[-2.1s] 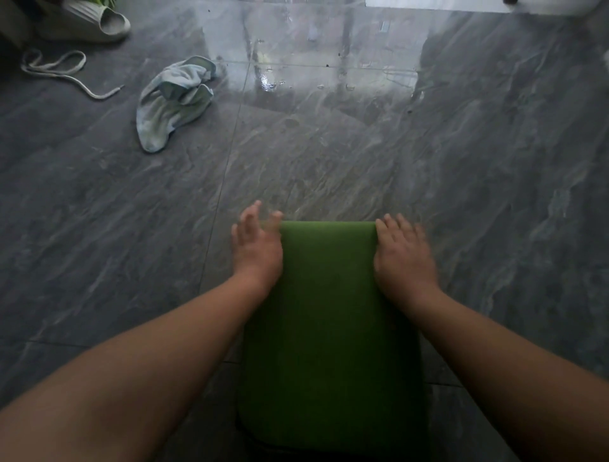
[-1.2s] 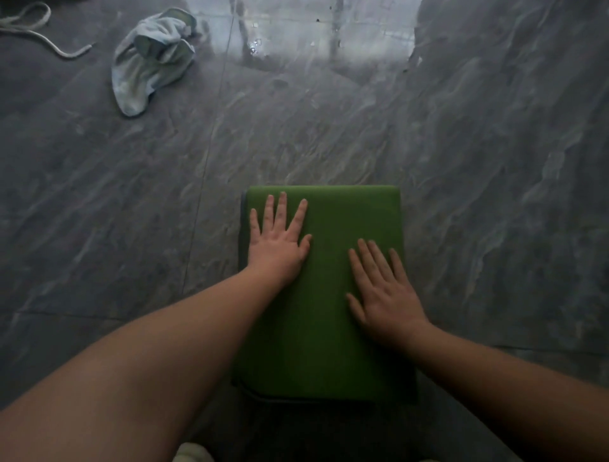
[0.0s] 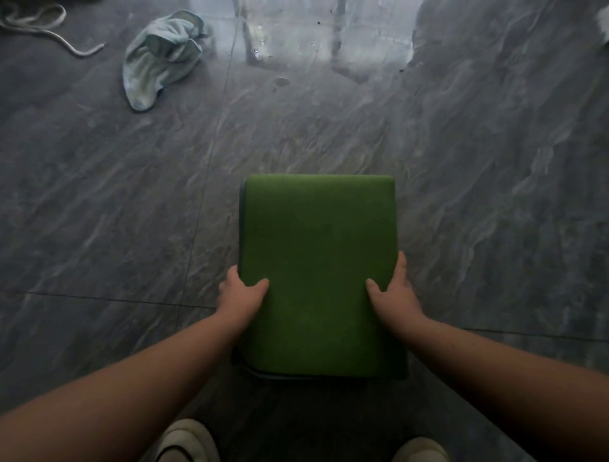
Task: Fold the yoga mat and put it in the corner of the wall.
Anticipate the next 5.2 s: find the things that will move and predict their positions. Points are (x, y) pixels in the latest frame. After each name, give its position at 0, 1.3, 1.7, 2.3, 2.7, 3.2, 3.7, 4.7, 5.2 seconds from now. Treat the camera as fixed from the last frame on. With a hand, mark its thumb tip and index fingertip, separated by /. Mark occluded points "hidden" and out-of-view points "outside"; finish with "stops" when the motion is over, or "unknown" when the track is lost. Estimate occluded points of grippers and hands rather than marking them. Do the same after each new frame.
green folded yoga mat: (320, 276) hidden hidden hidden hidden hidden hidden outside outside

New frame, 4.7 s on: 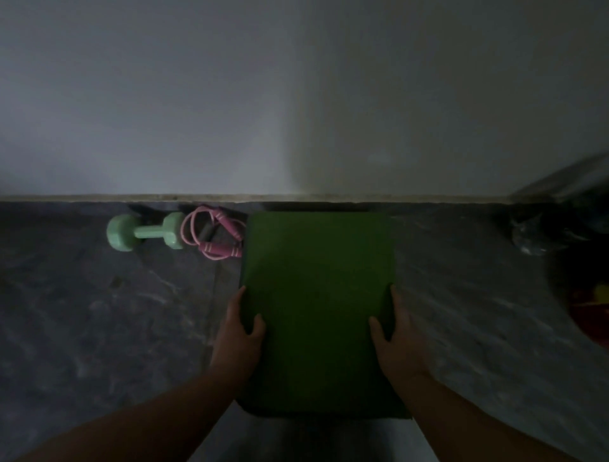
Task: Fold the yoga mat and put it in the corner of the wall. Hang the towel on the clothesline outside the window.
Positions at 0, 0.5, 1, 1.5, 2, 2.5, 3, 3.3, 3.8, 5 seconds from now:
green folded yoga mat: (320, 312) (319, 296) (320, 294) (320, 294) (320, 294) (320, 294) (320, 294) hidden hidden hidden
left hand: (261, 315)/(244, 284) (269, 306)/(254, 278) (251, 325)/(248, 293) unknown
right hand: (372, 317)/(398, 287) (365, 305)/(388, 278) (400, 307)/(408, 271) unknown

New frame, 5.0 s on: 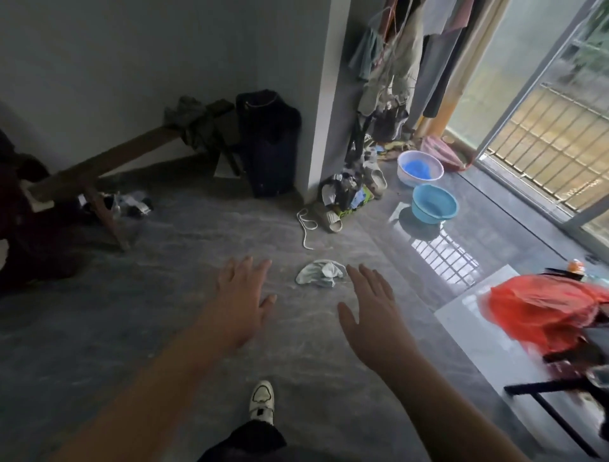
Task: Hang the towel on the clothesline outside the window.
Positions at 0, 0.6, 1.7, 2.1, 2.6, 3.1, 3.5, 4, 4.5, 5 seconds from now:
pale cartoon-print towel: (321, 273) (321, 273) (324, 267) (344, 218) (396, 76) (465, 21) (562, 31) outside outside outside
left hand: (272, 291)/(265, 252) (331, 193)/(326, 178) (321, 266)/(323, 265) (329, 215)/(331, 214) (377, 69)/(378, 69) outside outside outside outside outside
right hand: (340, 302)/(351, 262) (377, 197)/(383, 183) (339, 269)/(340, 268) (358, 217)/(356, 216) (423, 91)/(422, 82) (559, 2)/(534, 18) outside outside outside outside

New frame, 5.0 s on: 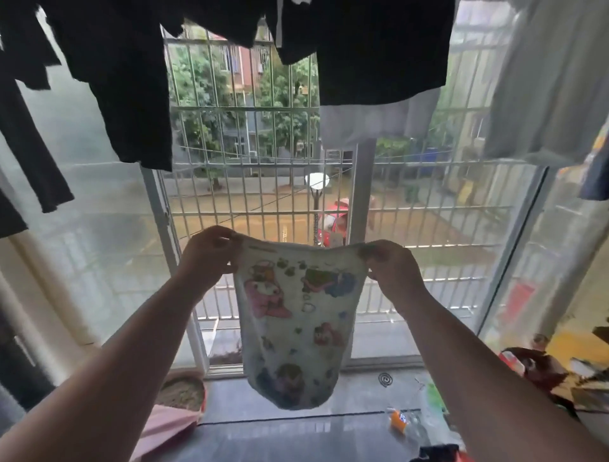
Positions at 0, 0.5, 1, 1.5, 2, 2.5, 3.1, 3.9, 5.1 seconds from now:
pale cartoon-print towel: (297, 319) (323, 226) (278, 202) (250, 181) (264, 169) (264, 143) (259, 149) (263, 170) (262, 167)
left hand: (239, 241)/(239, 240) (269, 196)/(268, 195) (245, 182)/(244, 183) (232, 171)/(230, 171) (242, 159)/(244, 163) (246, 134)/(248, 139) (254, 142)/(250, 131) (254, 166)/(257, 166) (285, 177)/(288, 168)
right hand: (362, 253)/(354, 249) (353, 199)/(352, 197) (309, 180)/(307, 181) (285, 171)/(285, 173) (289, 156)/(288, 163) (292, 133)/(289, 141) (281, 131)/(282, 133) (280, 166)/(278, 168) (302, 182)/(309, 173)

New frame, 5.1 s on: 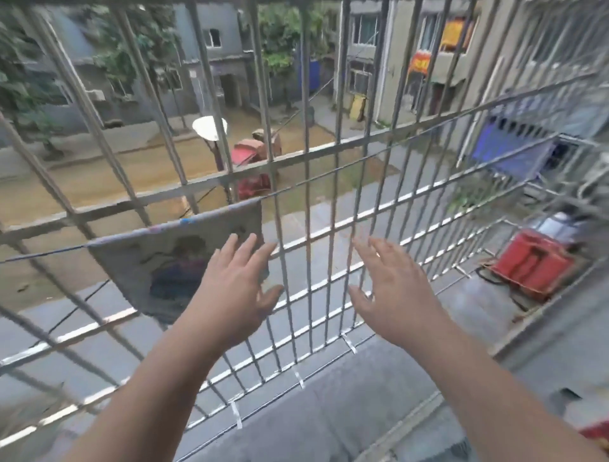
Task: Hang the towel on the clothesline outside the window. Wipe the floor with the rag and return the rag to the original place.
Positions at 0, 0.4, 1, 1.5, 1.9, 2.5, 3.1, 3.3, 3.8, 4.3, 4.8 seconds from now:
left hand: (283, 280)/(273, 234) (415, 377)/(426, 314) unknown
right hand: (350, 284)/(356, 237) (483, 444)/(518, 388) unknown

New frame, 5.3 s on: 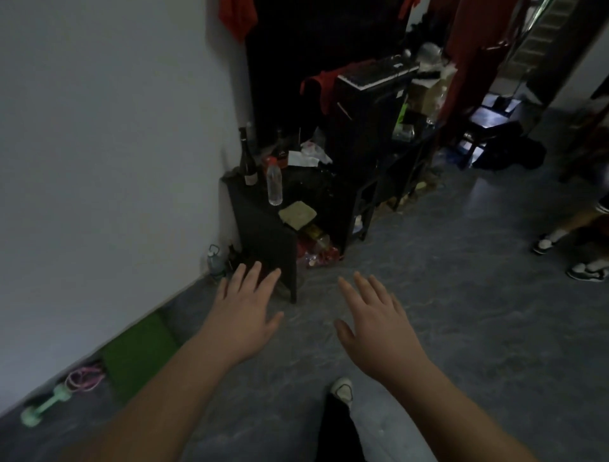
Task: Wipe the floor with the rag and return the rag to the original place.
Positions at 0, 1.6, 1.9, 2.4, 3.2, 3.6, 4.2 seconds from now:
olive-yellow rag: (297, 215) (296, 209) (295, 202) (277, 180) (91, 408) outside hidden
left hand: (284, 307)/(278, 262) (288, 217)/(284, 214) (286, 210)/(287, 207) (262, 186)/(263, 186) outside/(46, 451) outside unknown
right hand: (335, 316)/(343, 272) (305, 206)/(311, 208) (306, 206)/(307, 204) (290, 185)/(282, 182) (100, 382)/(71, 386) outside unknown

